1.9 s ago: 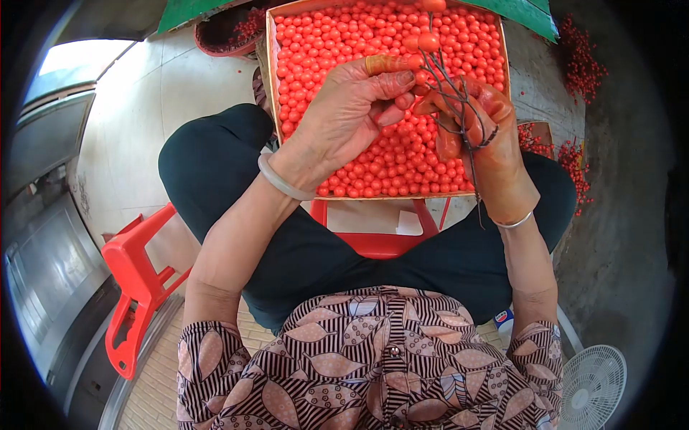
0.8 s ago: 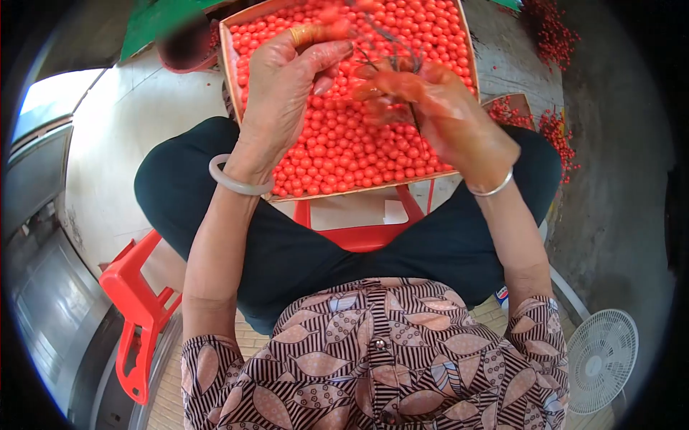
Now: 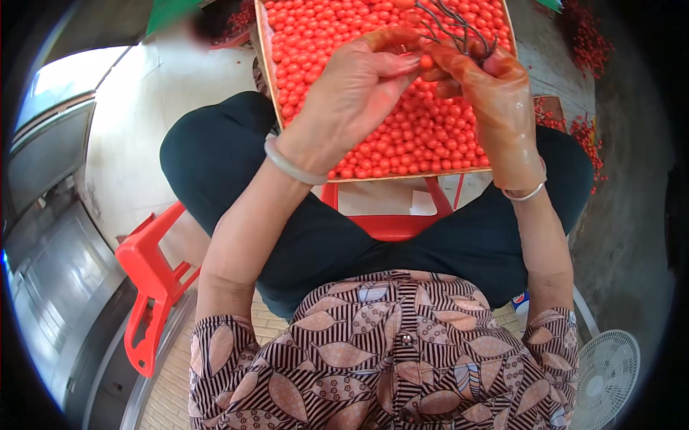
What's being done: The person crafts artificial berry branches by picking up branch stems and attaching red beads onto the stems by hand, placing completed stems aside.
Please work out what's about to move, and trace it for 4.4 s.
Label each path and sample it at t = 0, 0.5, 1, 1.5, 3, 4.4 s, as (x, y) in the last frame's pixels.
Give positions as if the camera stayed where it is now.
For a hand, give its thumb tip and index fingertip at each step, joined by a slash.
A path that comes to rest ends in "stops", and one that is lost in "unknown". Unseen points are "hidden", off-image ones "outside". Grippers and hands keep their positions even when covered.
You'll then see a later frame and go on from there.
dark wire branch with red berries: (454, 30) (463, 36) (452, 43) (450, 43) (452, 55) (471, 45)
left hand: (409, 55)/(419, 38) (418, 48)/(421, 42) (389, 36)/(397, 25) (399, 37)/(404, 24) (408, 59)/(413, 49) (397, 30)/(402, 22)
right hand: (442, 48)/(434, 51) (454, 58)/(484, 83) (444, 58)/(447, 66) (449, 55)/(447, 61) (445, 68)/(434, 71) (461, 47)/(456, 65)

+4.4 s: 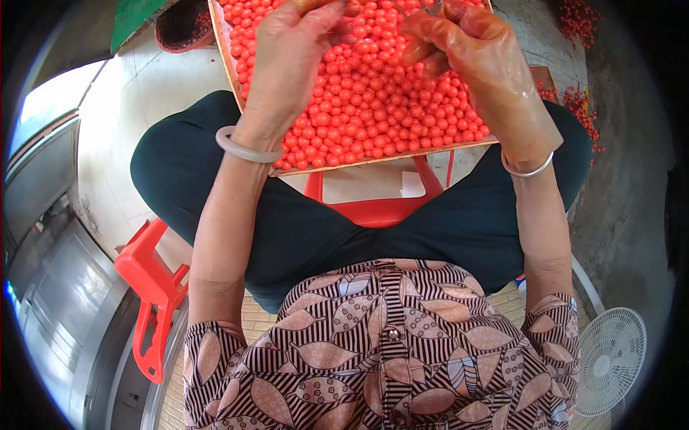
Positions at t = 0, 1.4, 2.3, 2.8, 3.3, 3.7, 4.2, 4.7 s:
dark wire branch with red berries: (431, 8) (382, 21) (384, 28) (388, 29) (369, 10) (349, 6) outside outside
left hand: (346, 4)/outside (351, 11)/outside (323, 19)/(358, 7) (369, 24)/(375, 20) (356, 18)/(379, 12) (340, 15)/(358, 6) (361, 17)/(372, 9) (371, 27)/(379, 22)
right hand: (418, 11)/(417, 33) (406, 40)/(397, 59) (415, 42)/(402, 60) (394, 31)/(398, 45) (417, 51)/(395, 60) (389, 43)/(386, 61) (397, 36)/(396, 41) (400, 21)/outside

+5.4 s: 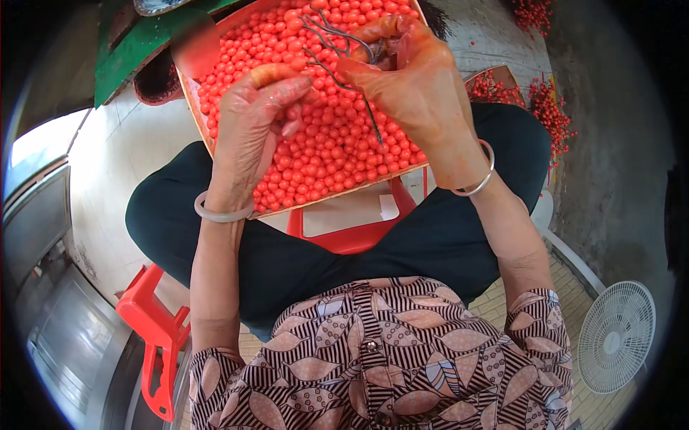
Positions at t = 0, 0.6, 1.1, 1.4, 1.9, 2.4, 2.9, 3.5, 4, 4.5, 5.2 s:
dark wire branch with red berries: (339, 45) (324, 67) (335, 72) (327, 76) (334, 74) (316, 66) (328, 60) (300, 89) (290, 106) (293, 103) (307, 100)
left hand: (298, 81)/(302, 75) (294, 82)/(305, 73) (285, 77)/(299, 74) (278, 75)/(295, 71) (284, 78)/(294, 69) (293, 72)/(300, 68) (236, 63)/(247, 50) (277, 70)/(292, 48) (262, 80)/(296, 63) (273, 84)/(296, 64) (280, 90)/(308, 78)
right hand: (344, 63)/(365, 42) (338, 87)/(356, 61) (328, 82)/(329, 57) (326, 96)/(328, 66) (334, 89)/(341, 72) (332, 74)/(338, 48) (359, 54)/(357, 49) (342, 71)/(335, 71) (327, 94)/(337, 84) (320, 97)/(327, 90) (318, 85)/(299, 84)

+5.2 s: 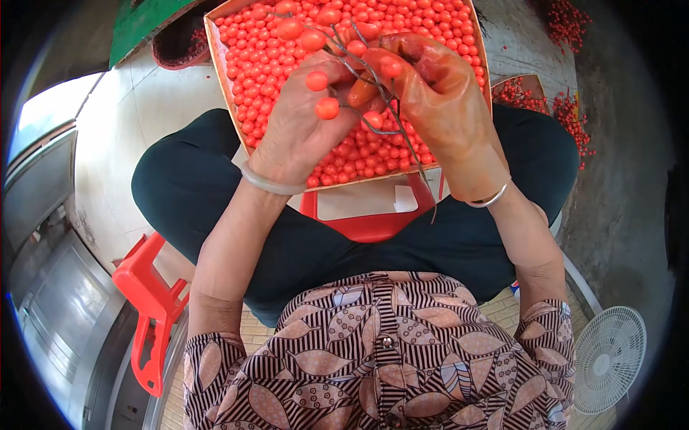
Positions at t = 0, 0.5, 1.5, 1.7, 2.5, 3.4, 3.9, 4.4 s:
dark wire branch with red berries: (361, 73) (361, 89) (347, 101) (354, 98) (355, 94) (354, 75) (368, 74) (368, 72)
left hand: (331, 59)/(360, 51) (289, 35)/(329, 25) (312, 46)/(330, 42) (287, 60)/(313, 50) (298, 48)/(345, 38) (317, 45)/(333, 35) (313, 49)/(341, 54) (323, 47)/(340, 33)
right hand: (382, 59)/(356, 55) (403, 80)/(391, 87) (376, 93)/(379, 95) (381, 85)/(381, 92) (373, 88)/(370, 78) (380, 73)/(374, 64) (391, 64)/(383, 62) (396, 60)/(398, 71)

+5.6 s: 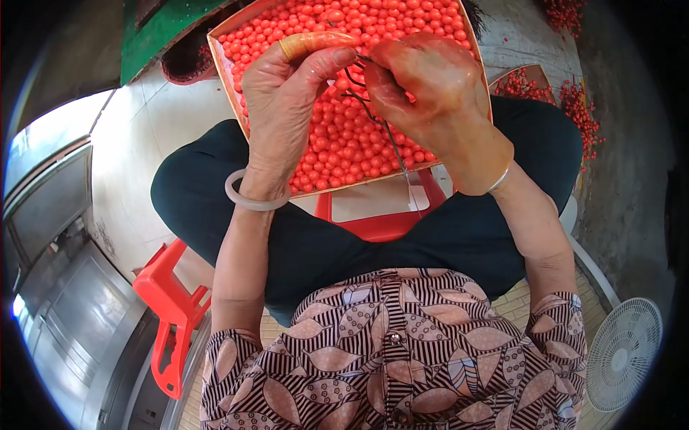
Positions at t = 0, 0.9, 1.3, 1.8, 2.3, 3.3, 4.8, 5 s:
dark wire branch with red berries: (364, 88) (364, 84) (344, 61) (342, 45) (345, 19) (318, 108) (293, 62) (303, 50)
left hand: (338, 53)/(344, 40) (349, 61)/(357, 51) (306, 35)/(308, 29) (300, 49)/(300, 24) (225, 60)/(236, 41) (282, 56)/(327, 40) (276, 55)/(300, 33) (276, 51)/(304, 31)
right hand: (375, 81)/(388, 70) (373, 86)/(374, 70) (364, 79)/(368, 65) (370, 50)/(361, 57) (382, 38)/(362, 48) (373, 80)/(365, 100) (390, 68)/(356, 89) (380, 66)/(360, 81)

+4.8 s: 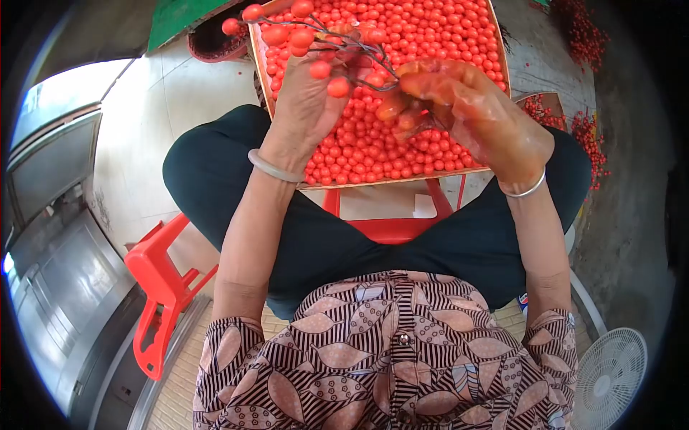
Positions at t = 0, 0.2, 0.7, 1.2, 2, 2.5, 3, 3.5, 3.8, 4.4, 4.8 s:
dark wire branch with red berries: (347, 52) (358, 42) outside outside (664, 169) (561, 184) hidden hidden hidden hidden hidden
left hand: (330, 42)/(353, 26) (331, 38)/(357, 25) (355, 37)/(363, 31) (361, 36)/(373, 44) (361, 38)/(370, 37) (396, 123)/(391, 106) (422, 123)/(427, 107) (354, 7)/outside outside (354, 15)/(359, 11) outside
right hand: (442, 75)/(402, 89) (430, 71)/(408, 82) (458, 37)/(444, 41) (497, 49)/(464, 49) (646, 216)/(645, 182) (546, 197)/(545, 192) (538, 189)/(530, 188) (617, 132)/(611, 118) unknown

